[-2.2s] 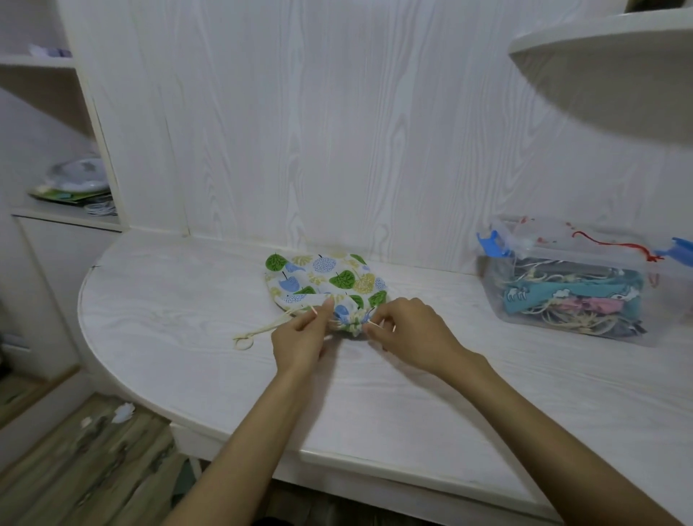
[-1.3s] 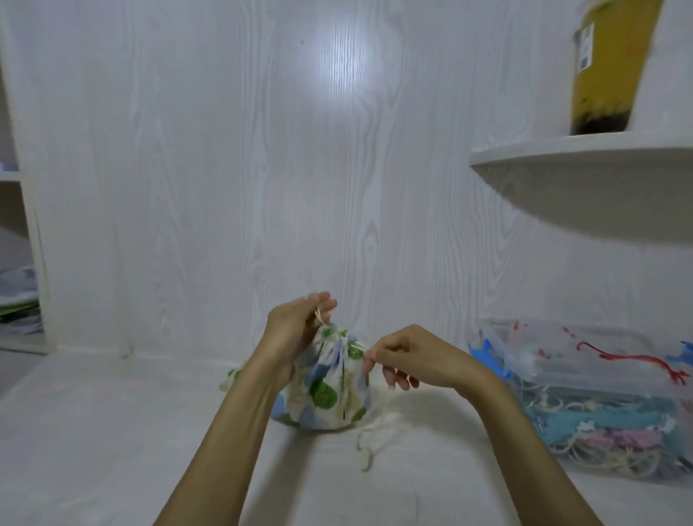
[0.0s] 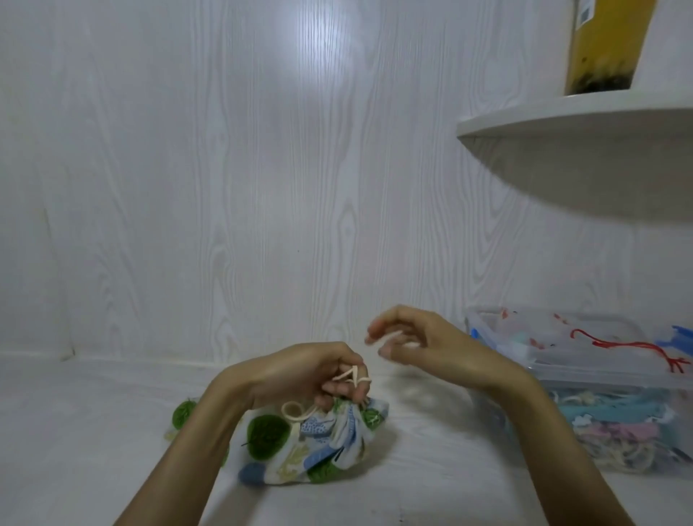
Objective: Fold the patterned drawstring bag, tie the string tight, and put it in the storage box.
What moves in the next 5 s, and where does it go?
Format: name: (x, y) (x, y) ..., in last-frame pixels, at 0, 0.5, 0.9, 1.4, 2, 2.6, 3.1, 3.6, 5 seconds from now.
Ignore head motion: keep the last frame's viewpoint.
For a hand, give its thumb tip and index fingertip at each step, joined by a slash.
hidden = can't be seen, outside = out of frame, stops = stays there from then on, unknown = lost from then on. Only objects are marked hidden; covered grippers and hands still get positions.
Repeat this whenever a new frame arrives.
leaf-patterned drawstring bag: (298, 442) (293, 440) (295, 422) (291, 430) (290, 432) (287, 441) (284, 418) (294, 417) (301, 406)
left hand: (366, 361)/(364, 402) (351, 345)/(372, 395) (337, 316)/(364, 345) (345, 324)/(359, 343) (354, 345)/(363, 360) (348, 349)/(358, 364) (343, 346)/(348, 336) (346, 332)/(345, 322) (323, 300)/(331, 300)
right hand: (376, 347)/(365, 333) (350, 359)/(346, 357) (375, 307)/(372, 312) (375, 363)/(372, 327) (371, 328)/(370, 341) (366, 344)/(362, 362) (352, 340)/(349, 351) (357, 336)/(346, 347) (445, 316)/(424, 309)

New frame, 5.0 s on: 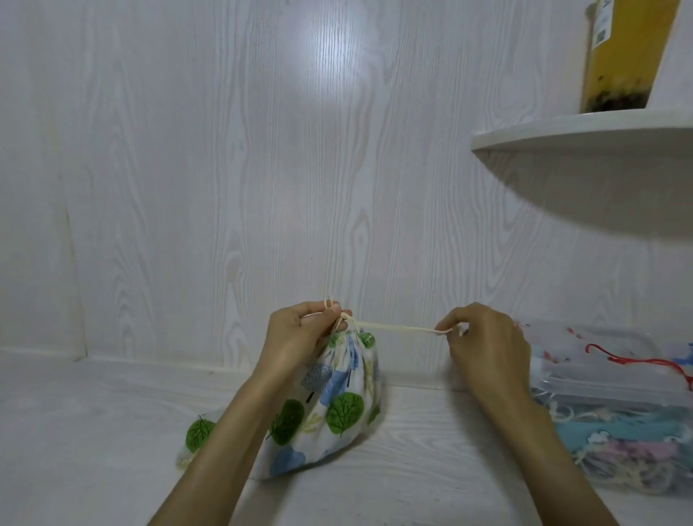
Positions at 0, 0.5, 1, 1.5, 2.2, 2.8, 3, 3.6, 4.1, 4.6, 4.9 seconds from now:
leaf-patterned drawstring bag: (314, 412) (318, 426) (321, 426) (318, 401) (311, 419) (330, 470) (332, 473) (320, 441) (311, 430) (318, 456) (307, 438)
left hand: (338, 306)/(345, 306) (360, 320)/(364, 326) (354, 316)/(358, 327) (334, 308)/(337, 314) (329, 312)/(336, 322) (414, 412)/(410, 439) (437, 423)/(423, 458) (384, 345)/(386, 377) (358, 344)/(362, 339) (408, 395)/(403, 402) (369, 367)/(376, 360)
right hand: (458, 326)/(437, 319) (376, 369)/(376, 376) (375, 364)/(380, 365) (414, 323)/(408, 341) (390, 371)/(388, 386) (421, 308)/(435, 338) (382, 324)/(369, 328) (407, 340)/(400, 356) (412, 373)/(399, 409) (359, 290)/(343, 288) (361, 306)/(344, 309)

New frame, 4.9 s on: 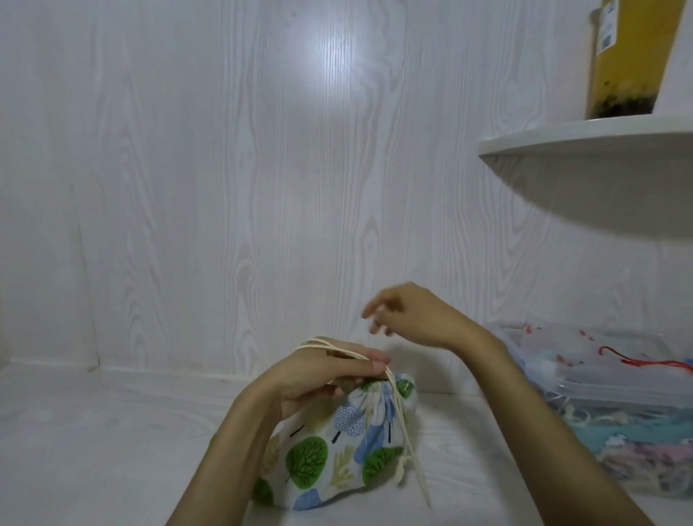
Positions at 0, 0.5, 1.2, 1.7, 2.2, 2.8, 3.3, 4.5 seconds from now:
leaf-patterned drawstring bag: (327, 447) (326, 447) (335, 439) (339, 430) (346, 425) (346, 431) (296, 454) (332, 510)
left hand: (386, 374)/(393, 368) (391, 382)/(369, 363) (390, 336)/(388, 340) (394, 341)/(388, 337) (377, 335)/(376, 341) (384, 345)/(381, 348) (277, 392)/(281, 386) (316, 493)/(325, 454)
right hand: (374, 313)/(357, 316) (382, 377)/(369, 374) (387, 345)/(380, 355) (400, 335)/(397, 335) (407, 323)/(416, 341) (430, 315)/(455, 356) (335, 450)/(325, 391) (351, 514)/(357, 470)

